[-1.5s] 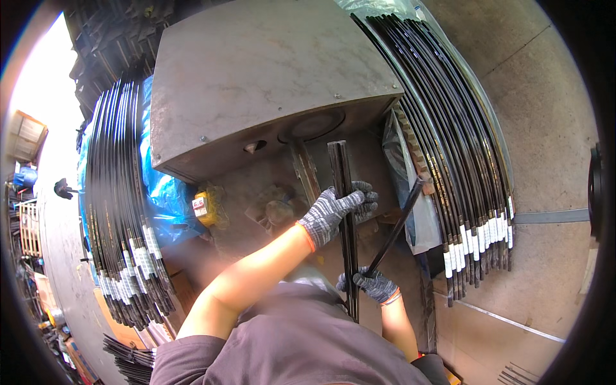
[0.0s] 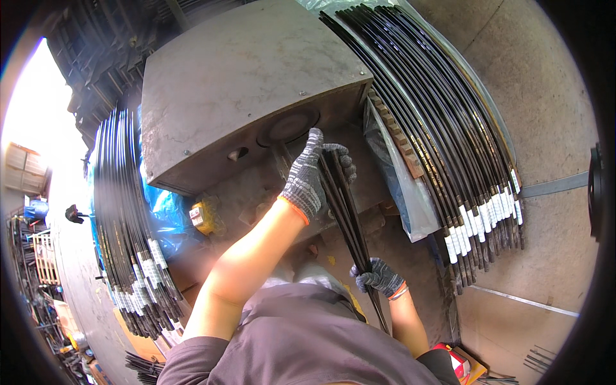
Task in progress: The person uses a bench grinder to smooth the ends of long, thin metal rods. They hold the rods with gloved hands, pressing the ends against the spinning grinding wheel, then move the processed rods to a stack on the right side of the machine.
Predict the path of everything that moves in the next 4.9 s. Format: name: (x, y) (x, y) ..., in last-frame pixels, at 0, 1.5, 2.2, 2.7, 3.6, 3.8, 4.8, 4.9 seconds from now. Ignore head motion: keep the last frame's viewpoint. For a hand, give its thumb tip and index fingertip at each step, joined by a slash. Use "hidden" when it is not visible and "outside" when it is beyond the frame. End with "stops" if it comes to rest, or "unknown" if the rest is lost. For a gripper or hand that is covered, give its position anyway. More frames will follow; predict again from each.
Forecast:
bundle of long black metal rods: (358, 248) (354, 260) (350, 258) (343, 252) (333, 237) (332, 237) (337, 248) (338, 250)
left hand: (320, 133)/(344, 151) (323, 159)/(327, 160) (327, 173)/(333, 172) (331, 186)/(336, 192) (315, 164)/(316, 170) (314, 166)/(316, 170) (311, 158)/(316, 156) (310, 160)/(317, 159)
right hand: (359, 279)/(354, 275) (350, 294)/(359, 274) (362, 282)/(366, 273) (357, 253)/(358, 257) (341, 239)/(347, 238) (341, 239)/(346, 240) (364, 278)/(371, 275) (365, 280)/(371, 277)

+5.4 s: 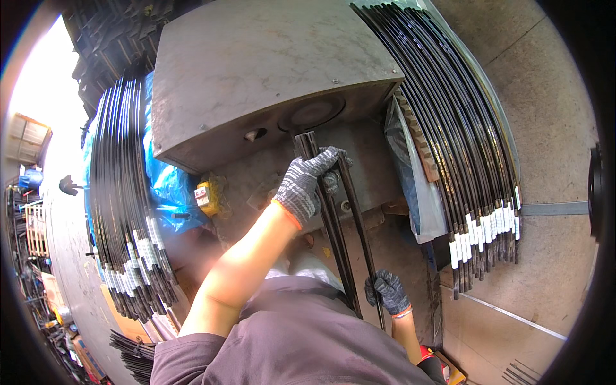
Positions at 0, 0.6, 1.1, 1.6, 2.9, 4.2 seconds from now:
bundle of long black metal rods: (348, 250) (350, 255) (350, 253) (350, 249) (347, 237) (350, 250)
left hand: (333, 152)/(341, 155) (335, 163)/(346, 158) (334, 157)/(337, 154) (333, 164)/(335, 167) (332, 152)/(333, 156) (338, 158)/(341, 149)
right hand: (379, 283)/(371, 284) (378, 287)/(368, 291) (365, 294)/(373, 285) (367, 277)/(371, 271) (360, 258)/(367, 260) (377, 301)/(379, 297)

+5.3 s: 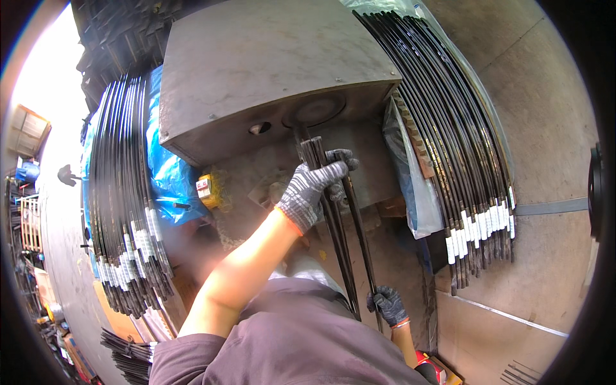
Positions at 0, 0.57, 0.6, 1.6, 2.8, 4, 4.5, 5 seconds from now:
bundle of long black metal rods: (351, 250) (349, 255) (349, 255) (350, 250) (353, 259) (331, 248) (455, 148) (450, 136)
left hand: (346, 165)/(349, 158) (345, 169)/(346, 163) (344, 169)/(344, 163) (333, 151)/(338, 154) (347, 176)/(349, 166) (299, 148)/(305, 144) (258, 208)/(258, 195) (183, 227)/(179, 217)
right hand: (376, 299)/(372, 297) (360, 294)/(359, 291) (359, 295)/(357, 292) (361, 312)/(358, 306) (357, 333)/(359, 326) (370, 315)/(376, 311) (447, 266)/(457, 264) (454, 185)/(470, 181)

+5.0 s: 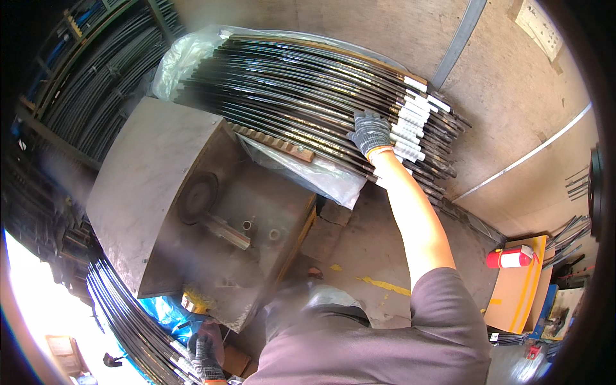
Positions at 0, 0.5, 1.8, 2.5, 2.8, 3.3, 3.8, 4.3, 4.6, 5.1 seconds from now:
bundle of long black metal rods: (303, 109) (295, 120) hidden hidden hidden hidden hidden hidden hidden hidden
bundle of long black metal rods: hidden hidden (137, 327) (165, 211) (335, 227) (463, 226) (280, 229) (276, 285) (280, 281) (305, 273)
left hand: (200, 338)/(194, 334) (195, 356)/(176, 361) (183, 360)/(169, 362) (190, 312)/(177, 299) (241, 297)/(238, 279) (262, 295)/(249, 263) (151, 256)/(173, 229) (181, 255)/(191, 244) (210, 252)/(222, 244) (225, 238)/(230, 245)
right hand: (349, 135)/(360, 117) (371, 160)/(383, 136) (349, 249)/(352, 235) (305, 231)/(299, 211) (387, 172)/(375, 174) (518, 183)/(507, 177) (362, 283)/(363, 280) (340, 301)/(340, 294) (325, 297)/(330, 296) (339, 282)/(344, 281)

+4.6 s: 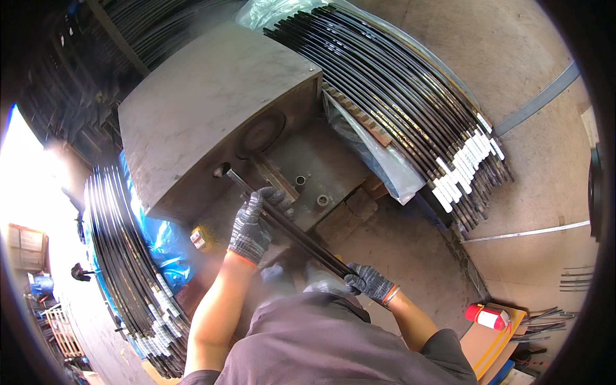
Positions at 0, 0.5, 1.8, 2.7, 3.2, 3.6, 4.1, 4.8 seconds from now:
bundle of long black metal rods: (313, 248) (331, 249) (316, 233) (315, 229) (316, 229) stops
left hand: (257, 193)/(270, 190) (265, 186)/(267, 195) (286, 174)/(276, 187) (287, 173)/(280, 184) stops
right hand: (344, 279)/(347, 280) (355, 270)/(359, 270) (318, 220)/(318, 230) (312, 216)/(313, 221) (313, 213)/(313, 218) (314, 209)/(313, 218) (313, 213)/(313, 214) (311, 208)/(311, 210)

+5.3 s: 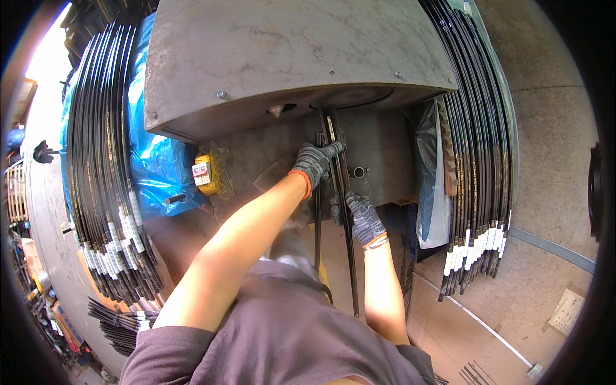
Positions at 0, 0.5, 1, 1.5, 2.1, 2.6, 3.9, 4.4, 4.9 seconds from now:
bundle of long black metal rods: (344, 223) (344, 221) (344, 223) (343, 250) (349, 228) (348, 225) stops
left hand: (347, 143)/(329, 149) (347, 143)/(333, 150) (343, 140)/(336, 152) (324, 130)/(323, 145) (344, 156)/(335, 155) (342, 154)/(334, 156) (341, 150)/(330, 154) stops
right hand: (346, 195)/(337, 201) (343, 197)/(337, 203) (339, 196)/(341, 198) (343, 241)/(335, 239) (347, 208)/(345, 209) (345, 205)/(345, 205) (342, 200)/(343, 200) stops

